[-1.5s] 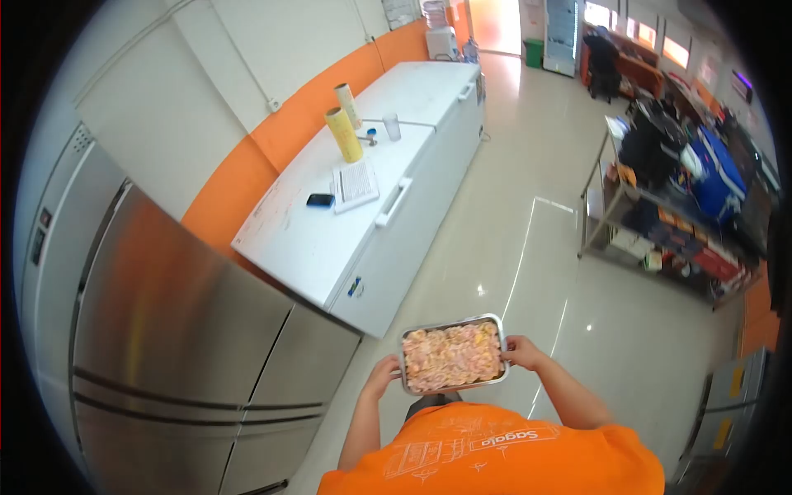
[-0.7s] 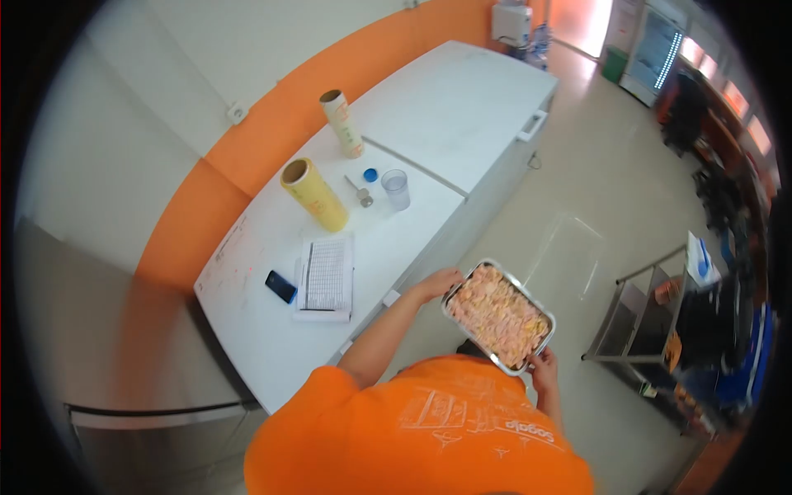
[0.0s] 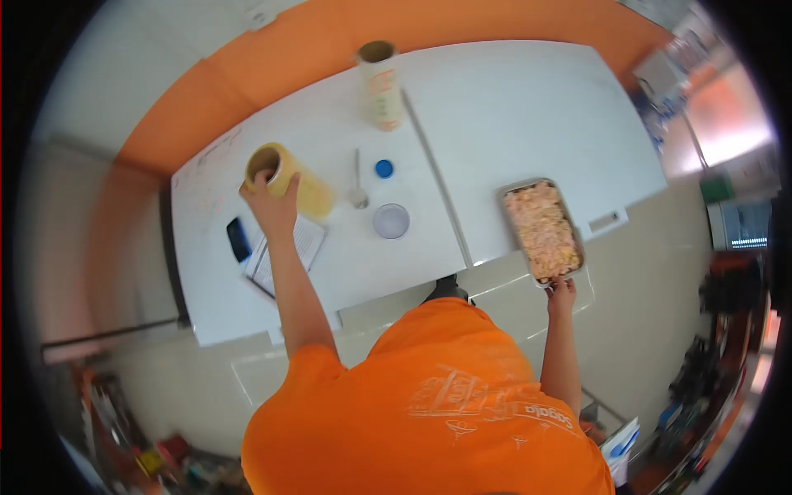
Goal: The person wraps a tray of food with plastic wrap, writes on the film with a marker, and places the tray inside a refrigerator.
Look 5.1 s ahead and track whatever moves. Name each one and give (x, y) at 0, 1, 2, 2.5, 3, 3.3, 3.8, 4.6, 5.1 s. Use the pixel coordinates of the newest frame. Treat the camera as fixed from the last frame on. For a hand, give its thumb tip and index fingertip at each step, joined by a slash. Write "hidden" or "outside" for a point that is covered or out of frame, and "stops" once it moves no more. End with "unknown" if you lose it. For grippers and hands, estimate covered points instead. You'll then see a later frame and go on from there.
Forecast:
metal tray of raw chicken: (543, 231) (583, 188) (568, 181) stops
large yellow plastic wrap roll: (291, 182) (443, 151) (536, 84) (518, 102) (513, 109) (525, 109) stops
left hand: (299, 180)/(271, 173) (451, 195)/(419, 180) (574, 77)/(539, 55) (530, 107)/(508, 76) (516, 119)/(515, 84) (517, 117)/(506, 88) (511, 102)/(509, 99) (513, 93)/(513, 91) (510, 91)/(509, 90)
right hand: (557, 277)/(561, 275) (616, 159)/(615, 152) (542, 98)/(525, 101) (514, 106)/(503, 115) (630, 104)/(624, 100) (655, 83)/(653, 81) (553, 110)/(549, 102) (519, 96)/(518, 89) (532, 105)/(534, 100)

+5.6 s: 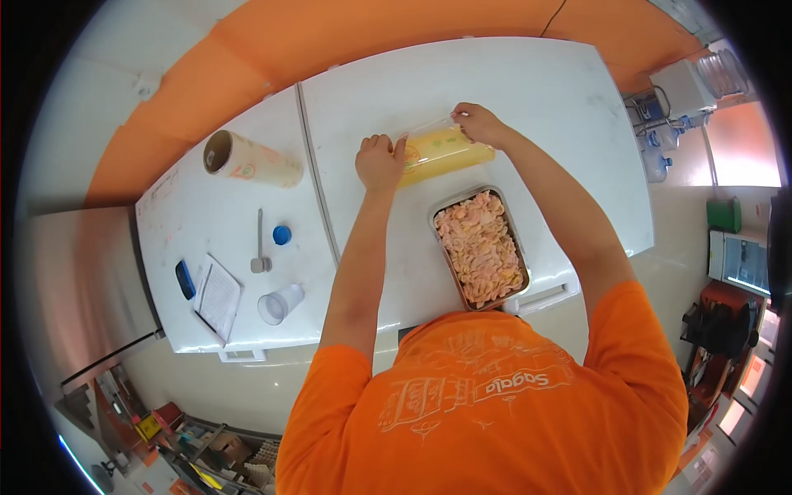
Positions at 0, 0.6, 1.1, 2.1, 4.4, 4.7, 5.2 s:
large yellow plastic wrap roll: (441, 152) (426, 152) (434, 158) (459, 172) stops
left hand: (406, 137)/(389, 151) (377, 152)/(372, 151) (380, 151)/(376, 153) (399, 116)/(393, 120) unknown
right hand: (452, 118)/(453, 122) (478, 126)/(478, 124) (481, 122)/(485, 125) (514, 34)/(517, 36) unknown

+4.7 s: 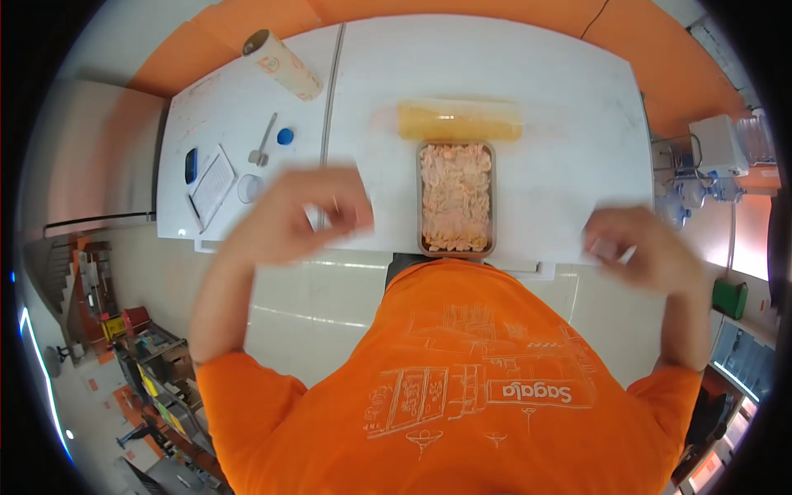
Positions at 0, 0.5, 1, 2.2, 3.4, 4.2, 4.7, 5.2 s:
metal tray of raw chicken: (455, 198) (455, 198) (455, 198) (456, 189) (456, 188) stops
left hand: (354, 214)/(362, 214) (407, 286)/(408, 280) (409, 275)/(408, 259) (411, 222)/(409, 212) (411, 189)/(414, 192) (409, 179)/(410, 182) (413, 162)/(412, 165) (410, 157)/(408, 158)
right hand: (596, 240)/(594, 230) (511, 287)/(506, 280) (501, 263)/(505, 250) (504, 218)/(498, 218) (501, 197)/(497, 198) (493, 180)/(492, 183) (495, 164)/(495, 166) (495, 159)/(496, 162)

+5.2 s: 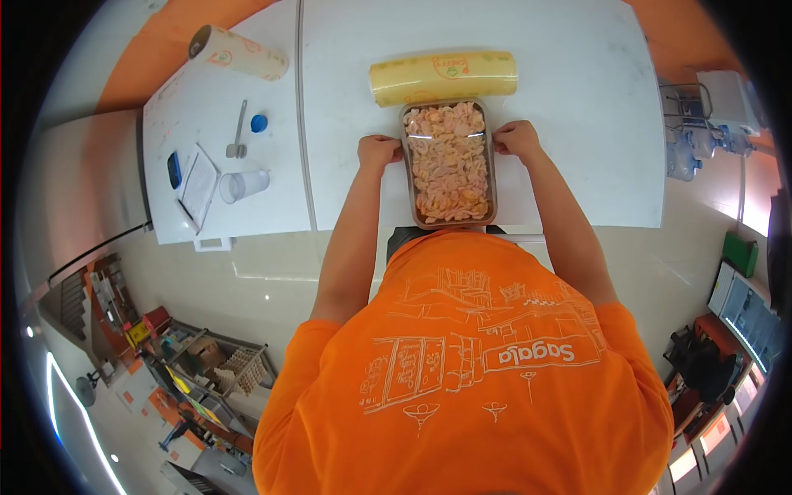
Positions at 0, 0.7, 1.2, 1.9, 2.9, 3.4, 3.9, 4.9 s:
metal tray of raw chicken: (448, 163) (449, 170) (451, 169) (451, 170) (451, 168) (451, 171) (457, 182) (453, 175)
large yellow plastic wrap roll: (443, 77) (443, 77) (443, 77) (443, 77) (443, 77) (443, 77) (449, 94) (453, 59)
left hand: (398, 141)/(397, 142) (399, 133)/(398, 138) (400, 129)/(399, 132) (400, 120)/(398, 124) (398, 113)/(400, 124) (391, 111)/(400, 120) (385, 108)/(399, 134) (394, 56)/(396, 54)
right hand: (494, 134)/(494, 136) (492, 127)/(493, 133) (494, 125)/(495, 127) (494, 114)/(496, 119) (492, 107)/(492, 111) (496, 109)/(491, 109) (505, 107)/(515, 117) (494, 127)/(495, 124)

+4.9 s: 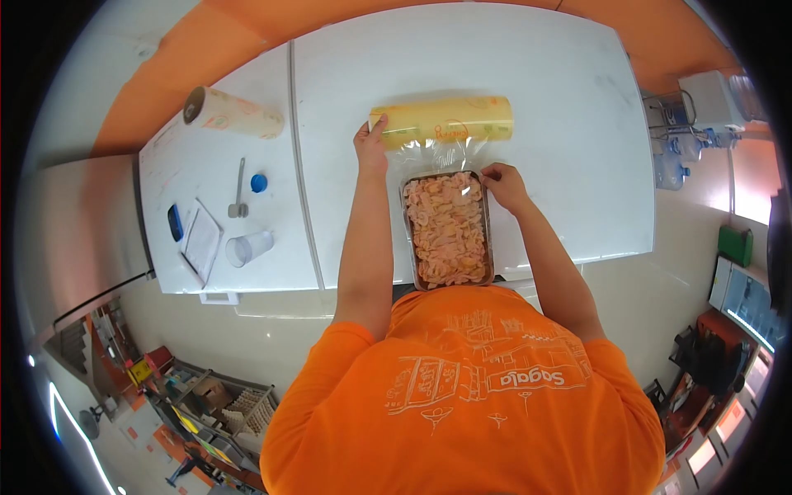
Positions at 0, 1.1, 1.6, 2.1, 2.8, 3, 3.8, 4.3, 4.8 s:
left hand: (383, 116)/(385, 114) (398, 172)/(397, 173) (389, 171)/(385, 169) (392, 163)/(389, 168) (393, 156)/(387, 156) (383, 150)/(373, 151) (379, 106)/(379, 125) (381, 96)/(376, 119) (377, 94)/(379, 111)
right hand: (483, 179)/(484, 175) (483, 170)/(482, 172) (482, 168)/(484, 168) (482, 164)/(483, 169) (459, 167)/(461, 151) (413, 178)/(405, 156) (392, 186)/(388, 169) (389, 201)/(380, 190) (427, 180)/(413, 158)

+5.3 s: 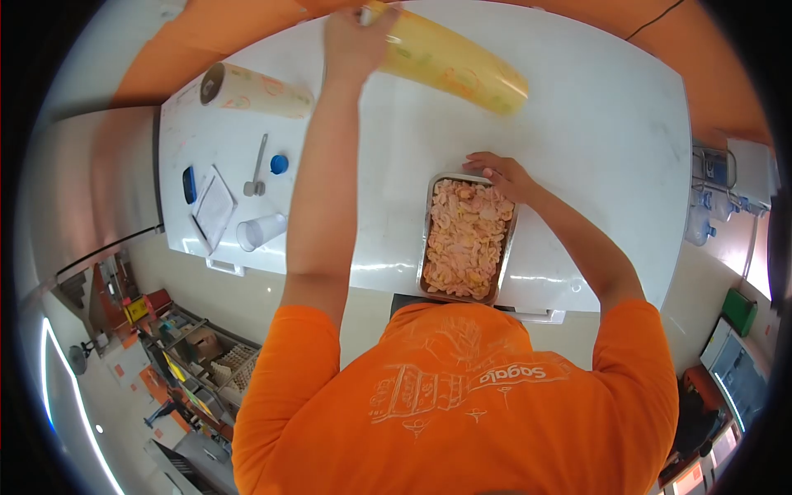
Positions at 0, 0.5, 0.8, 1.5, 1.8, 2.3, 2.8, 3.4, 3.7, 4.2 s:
large yellow plastic wrap roll: (445, 59) (394, 59) (390, 79) (401, 71) stops
left hand: (396, 5)/(381, 15) (398, 29)/(359, 15) (417, 69)/(383, 51) (456, 166)/(443, 159) (440, 177)/(437, 180) (436, 181)/(440, 179) (433, 186)/(436, 181) (412, 244)/(416, 243) (419, 241)/(418, 236) (420, 250)/(419, 248)
right hand: (482, 171)/(470, 160) (551, 134)/(519, 142) (533, 182)/(527, 179) (514, 183)/(518, 193) (504, 199)/(506, 200) (517, 205)/(517, 208) (518, 194)/(515, 198) (505, 260)/(502, 264) (511, 257)/(508, 258) (505, 262)/(502, 257)

